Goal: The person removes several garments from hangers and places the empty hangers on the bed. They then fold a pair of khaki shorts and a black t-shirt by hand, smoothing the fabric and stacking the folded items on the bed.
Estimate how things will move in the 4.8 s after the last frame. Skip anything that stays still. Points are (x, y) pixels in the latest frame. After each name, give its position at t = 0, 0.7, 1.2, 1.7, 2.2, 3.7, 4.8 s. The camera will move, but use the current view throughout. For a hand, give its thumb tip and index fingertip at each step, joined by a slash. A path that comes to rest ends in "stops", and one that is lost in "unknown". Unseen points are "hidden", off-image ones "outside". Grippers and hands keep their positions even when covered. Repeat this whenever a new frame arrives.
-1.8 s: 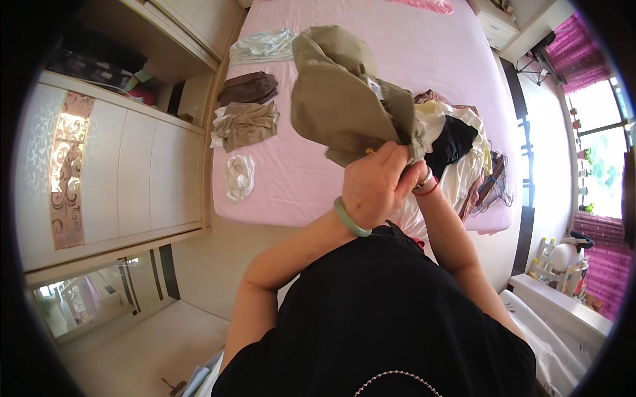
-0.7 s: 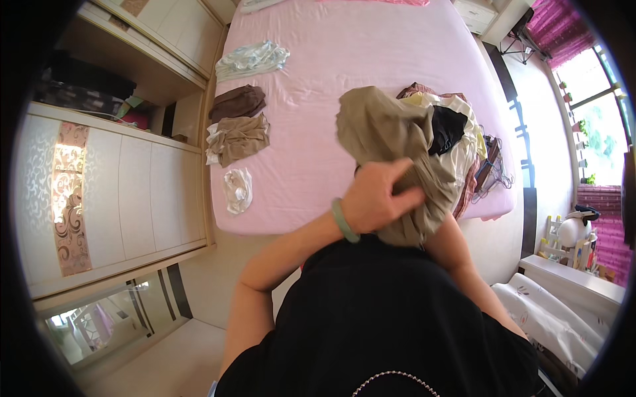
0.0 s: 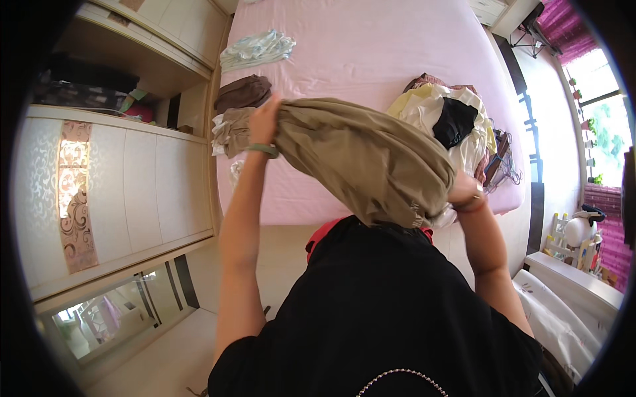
khaki cargo shorts: (368, 159) (334, 115) (321, 131) (373, 134) (354, 114) (316, 86) (300, 66)
left hand: (278, 95)/(279, 108) (223, 58)/(222, 65) (333, 79)/(325, 84) (316, 147)/(313, 134) (282, 91)/(268, 84) (298, 151)/(291, 139) (223, 88)/(209, 66)
right hand: (417, 179)/(401, 152) (461, 145)/(460, 143) (370, 122)/(382, 70) (397, 60)/(391, 60) (415, 73)/(417, 71) (399, 125)/(394, 119) (419, 28)/(422, 8)

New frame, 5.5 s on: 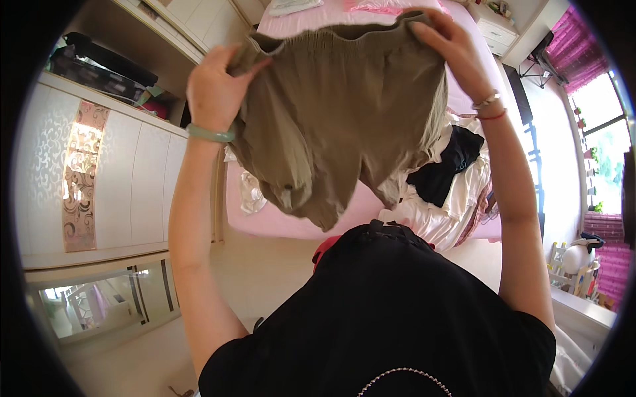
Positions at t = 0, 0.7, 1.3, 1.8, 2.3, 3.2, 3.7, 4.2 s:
khaki cargo shorts: (338, 114) (340, 76) (365, 86) (356, 70) (358, 71) (359, 107) (353, 120) (332, 159)
left hand: (259, 62)/(238, 51) (286, 52)/(282, 45) (285, 38)/(280, 29) (274, 9)/(273, 17) (235, 1)/(250, 10) outside outside outside/(395, 15)
right hand: (418, 22)/(411, 13) (428, 3)/(424, 0) (426, 28)/(434, 17) (437, 25)/(437, 14) (480, 16)/(470, 4) outside (363, 5)/outside (344, 143)/(293, 29)

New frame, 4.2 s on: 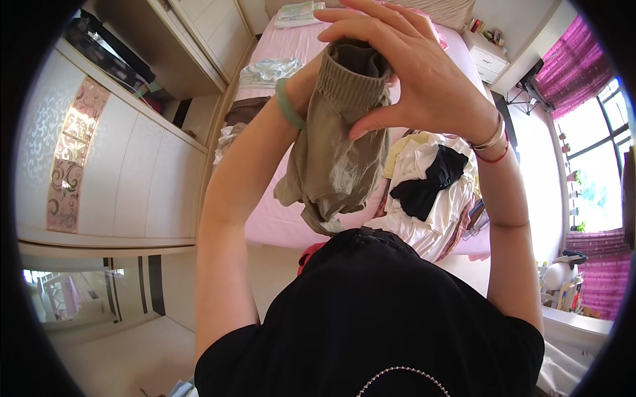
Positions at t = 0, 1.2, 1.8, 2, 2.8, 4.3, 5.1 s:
khaki cargo shorts: (340, 139) (402, 135) (384, 115) (382, 117) (402, 133) (368, 189) (307, 183)
left hand: (368, 13)/(400, 30) (308, 137)/(327, 149) (289, 116)/(287, 106) (276, 110)/(279, 94) (358, 103)/(375, 115) (303, 187)/(300, 172) (278, 221)/(282, 211)
right hand: (354, 122)/(331, 25) (430, 41)/(448, 18) (450, 64)/(470, 43) (456, 69)/(469, 48) (467, 69)/(428, 61) (381, 151)/(385, 136) (371, 163)/(360, 160)

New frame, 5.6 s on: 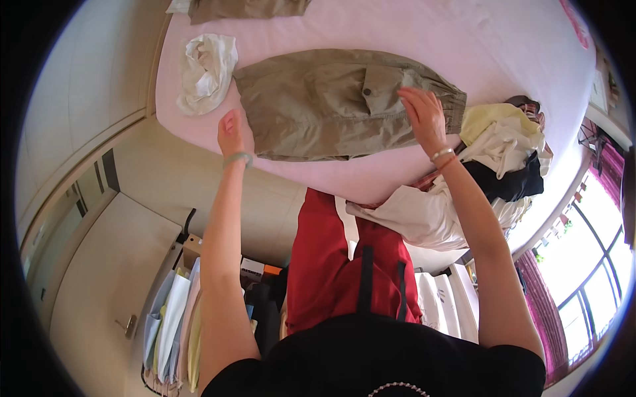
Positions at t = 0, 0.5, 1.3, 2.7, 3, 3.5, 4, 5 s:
khaki cargo shorts: (343, 104) (337, 108) (346, 109) (346, 109) (346, 109) (347, 110) (351, 110) (325, 107)
left hand: (239, 113)/(236, 114) (242, 95)/(238, 97) (277, 116)/(284, 99) (394, 111)/(405, 88) (408, 110)/(416, 87) (418, 115)/(419, 91) (376, 90)/(380, 80) (335, 122)/(320, 104)
right hand: (404, 105)/(403, 93) (376, 98)/(383, 72) (369, 105)/(385, 76) (427, 103)/(440, 84) (440, 104)/(457, 91) (446, 102)/(454, 98) (435, 120)/(448, 98) (357, 105)/(367, 77)

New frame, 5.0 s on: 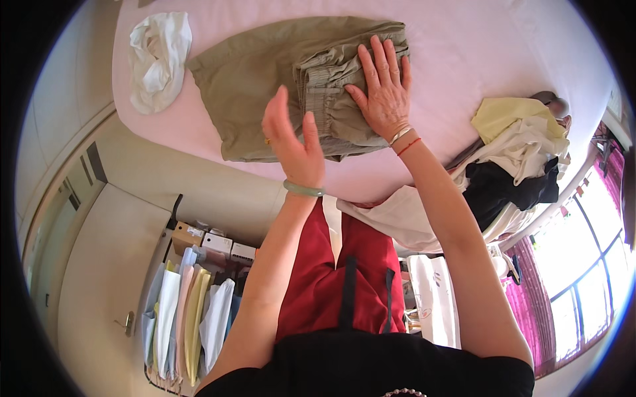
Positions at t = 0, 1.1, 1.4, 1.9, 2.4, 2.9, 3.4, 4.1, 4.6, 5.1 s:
khaki cargo shorts: (303, 87) (303, 90) (303, 93) (305, 91) (280, 103) (255, 117) (263, 117) (258, 115) (249, 117) (254, 112)
left hand: (314, 112)/(292, 89) (354, 101)/(344, 72) (345, 112)/(340, 85) (357, 112)/(348, 83) (285, 105)/(302, 78) (240, 166)/(256, 136) (253, 162)/(248, 153) (254, 89)/(249, 62) (278, 121)/(273, 92) (306, 168)/(318, 148)
right hand: (346, 85)/(361, 46) (381, 125)/(414, 94) (380, 149)/(395, 132) (397, 127)/(407, 112) (317, 145)/(353, 89) (251, 173)/(235, 137) (241, 84)/(232, 57) (273, 143)/(272, 104) (298, 98)/(293, 85) (291, 44)/(292, 44)

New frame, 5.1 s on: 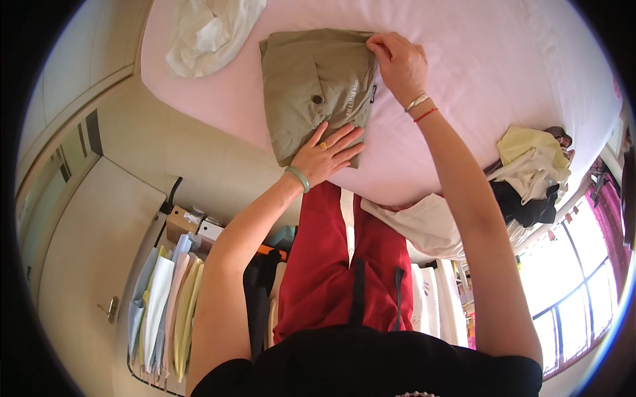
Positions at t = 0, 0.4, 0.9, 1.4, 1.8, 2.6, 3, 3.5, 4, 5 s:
khaki cargo shorts: (316, 97) (318, 102) (318, 105) (316, 101) (312, 103) (326, 98) (320, 99) (318, 106) (344, 47) (338, 51)
left hand: (347, 164)/(365, 146) (297, 125)/(272, 111) (295, 123)/(273, 113) (300, 123)/(277, 110) (300, 123)/(278, 108) (288, 137)/(271, 123) (274, 123)/(264, 112) (283, 121)/(283, 118) (290, 50)/(273, 35) (346, 50)/(338, 20)
right hand: (372, 43)/(372, 43) (288, 51)/(301, 47) (273, 54)/(296, 50) (296, 52)/(303, 48) (290, 47)/(296, 43) (288, 86)/(270, 56) (381, 82)/(391, 67) (344, 135)/(349, 111) (358, 95)/(372, 74) (341, 34)/(345, 1)

